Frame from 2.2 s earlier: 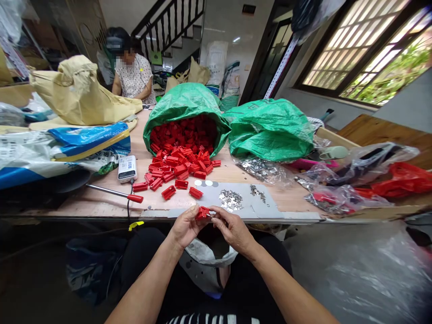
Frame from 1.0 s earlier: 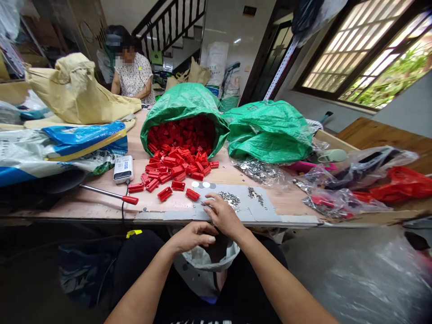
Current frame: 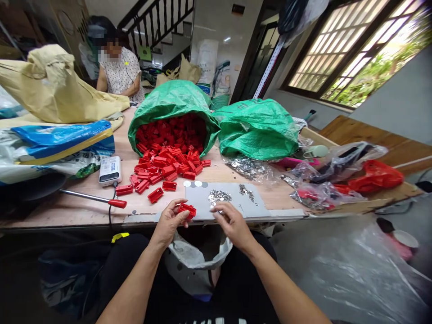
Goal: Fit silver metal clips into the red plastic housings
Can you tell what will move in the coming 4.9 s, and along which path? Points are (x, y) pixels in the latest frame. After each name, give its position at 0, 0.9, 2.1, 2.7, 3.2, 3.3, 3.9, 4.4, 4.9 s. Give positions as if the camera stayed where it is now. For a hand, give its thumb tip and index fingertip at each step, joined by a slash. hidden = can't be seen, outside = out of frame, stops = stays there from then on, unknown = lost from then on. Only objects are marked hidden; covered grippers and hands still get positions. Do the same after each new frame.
red plastic housing: (187, 212) (190, 211) (188, 209) (192, 207) (193, 207) (193, 207) (191, 209) (207, 206) (197, 202)
small screwdriver with yellow handle: (217, 212) hidden (200, 214) (208, 210) (209, 213) (212, 211) (261, 198) (259, 197) (257, 199)
left hand: (190, 211)/(187, 201) (193, 212)/(189, 202) (189, 209)/(190, 195) (197, 214)/(195, 200) (198, 214)/(197, 202) (197, 214)/(195, 201) (197, 213)/(190, 201) (203, 208)/(210, 200) (200, 205)/(198, 195)
right hand: (216, 213)/(212, 212) (223, 206)/(223, 206) (198, 215)/(196, 218) (208, 212)/(201, 207) (207, 214)/(203, 213) (211, 213)/(206, 210) (258, 199)/(256, 198) stops

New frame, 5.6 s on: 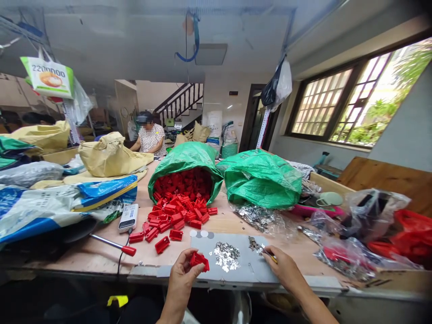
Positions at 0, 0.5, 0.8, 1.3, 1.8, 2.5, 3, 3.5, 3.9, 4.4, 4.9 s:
red plastic housing: (199, 261) (205, 267) (207, 271) (208, 277) (210, 278) (213, 283) (217, 309) (218, 322) (203, 294) stops
small screwdriver with yellow handle: (270, 255) (235, 262) (224, 268) (222, 273) (224, 276) (232, 274) (233, 297) (234, 314) (235, 271) hidden hidden
left hand: (203, 263)/(197, 251) (209, 274)/(202, 256) (212, 280)/(207, 262) (212, 284)/(208, 266) (214, 286)/(209, 267) (218, 293)/(212, 271) (226, 321)/(221, 296) outside/(218, 309) (206, 298)/(200, 283) stops
right hand: (264, 254)/(264, 255) (230, 262)/(230, 262) (218, 270)/(217, 269) (221, 277)/(213, 271) (225, 281)/(216, 275) (222, 278)/(226, 277) (224, 306)/(230, 303) outside/(231, 321) (229, 272)/(227, 272) (225, 265)/(223, 266) (225, 266)/(223, 266)

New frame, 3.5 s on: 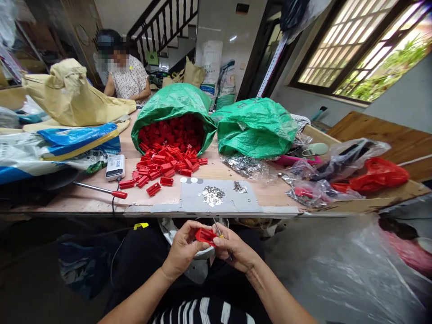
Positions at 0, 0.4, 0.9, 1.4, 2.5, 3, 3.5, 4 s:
red plastic housing: (206, 237) (194, 221) (193, 220) (194, 221) (192, 209) (195, 212) (188, 203) (189, 203)
small screwdriver with yellow handle: (219, 231) (222, 205) hidden hidden (206, 208) (207, 214) (206, 207) (203, 207)
left hand: (209, 243)/(206, 229) (197, 223)/(192, 214) (196, 222)/(191, 214) (196, 224)/(192, 216) (192, 206)/(192, 196) (196, 212)/(195, 202) (192, 208)/(191, 198) (193, 208)/(195, 195)
right hand: (215, 240)/(216, 235) (217, 206)/(216, 206) (213, 201)/(212, 202) (214, 202)/(212, 202) (201, 212)/(201, 214) (201, 220)/(201, 216) (204, 210)/(200, 205) (201, 209)/(197, 208)

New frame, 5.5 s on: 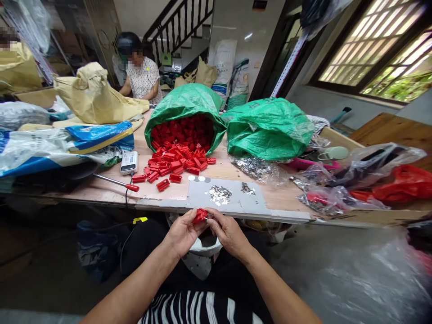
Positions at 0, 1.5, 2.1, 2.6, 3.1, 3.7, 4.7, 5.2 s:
red plastic housing: (163, 184) (163, 184) (178, 204) (196, 236) (198, 239) (201, 238) (201, 232) (199, 221)
small screwdriver with yellow handle: hidden hidden (184, 205) (238, 204) (249, 201) (260, 197) (260, 203) (230, 214)
left hand: (198, 209)/(201, 211) (195, 231)/(197, 228) (176, 216)/(184, 219) (195, 231)/(195, 225) (199, 233)/(197, 228) (202, 234)/(200, 228) (204, 234)/(199, 222) (203, 227)/(199, 214)
right hand: (209, 219)/(202, 211) (166, 206)/(160, 195) (177, 208)/(175, 206) (233, 207)/(230, 203) (253, 195)/(252, 194) (258, 199)/(258, 201) (257, 205)/(255, 204) (224, 217)/(223, 216)

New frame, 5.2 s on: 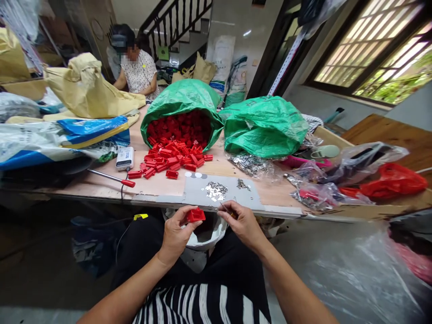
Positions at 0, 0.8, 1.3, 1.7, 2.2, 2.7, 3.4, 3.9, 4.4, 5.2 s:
red plastic housing: (196, 215) (196, 220) (197, 220) (200, 224) (197, 218) (201, 222) (200, 223) (200, 229) (205, 238) (202, 235)
small screwdriver with yellow handle: (226, 209) (210, 218) (215, 213) (216, 217) (209, 222) (207, 232) (208, 229) (219, 223) (218, 225) (217, 221)
left hand: (200, 221)/(196, 208) (201, 225)/(199, 212) (200, 225)/(199, 212) (203, 229)/(203, 216) (201, 223)/(200, 209) (206, 224)/(208, 211) (203, 224)/(205, 211) (203, 219)/(205, 218) (206, 225)/(203, 228) (204, 221)/(201, 228)
right hand: (220, 211)/(220, 210) (206, 219)/(201, 219) (207, 216)/(209, 216) (206, 222)/(211, 219) (206, 226)/(199, 222) (208, 237)/(202, 235) (209, 239)/(205, 237) (210, 226)/(212, 230) (210, 228)/(212, 233) (210, 222)/(213, 230)

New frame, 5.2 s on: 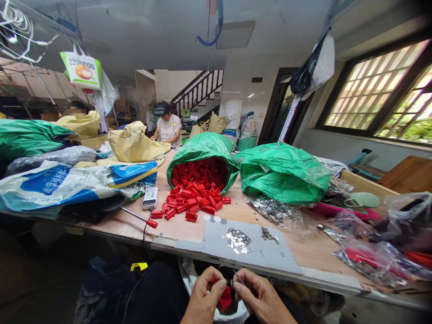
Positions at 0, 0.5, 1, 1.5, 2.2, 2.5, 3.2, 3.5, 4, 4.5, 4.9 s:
red plastic housing: (225, 298) (222, 282) (219, 280) (219, 284) (220, 287) (221, 291) (220, 288) (223, 291) (224, 297) (227, 305) (227, 300)
small screwdriver with yellow handle: (241, 281) (249, 277) (240, 281) (238, 281) (240, 284) (239, 285) (242, 285) (242, 286) (236, 287) (243, 298) (246, 302)
small silver metal clip: (231, 283) (238, 276) hidden hidden hidden hidden hidden hidden hidden hidden hidden
left hand: (226, 277)/(222, 289) (224, 280)/(225, 274) (225, 290)/(221, 274) (225, 292)/(222, 277) (222, 293)/(225, 280) (221, 295)/(225, 282) (225, 299)/(221, 280) (228, 301)/(224, 284) (228, 304)/(228, 289) (234, 317)/(230, 299) (232, 310)/(224, 291)
right hand: (233, 281)/(237, 293) (239, 274)/(242, 286) (234, 280)/(234, 288) (232, 282)/(233, 288) (233, 285)/(236, 294) (232, 287)/(236, 297) (230, 288)/(238, 295) (233, 292)/(239, 296) (229, 293)/(235, 299) (236, 304)/(237, 302) (239, 308)/(237, 301)

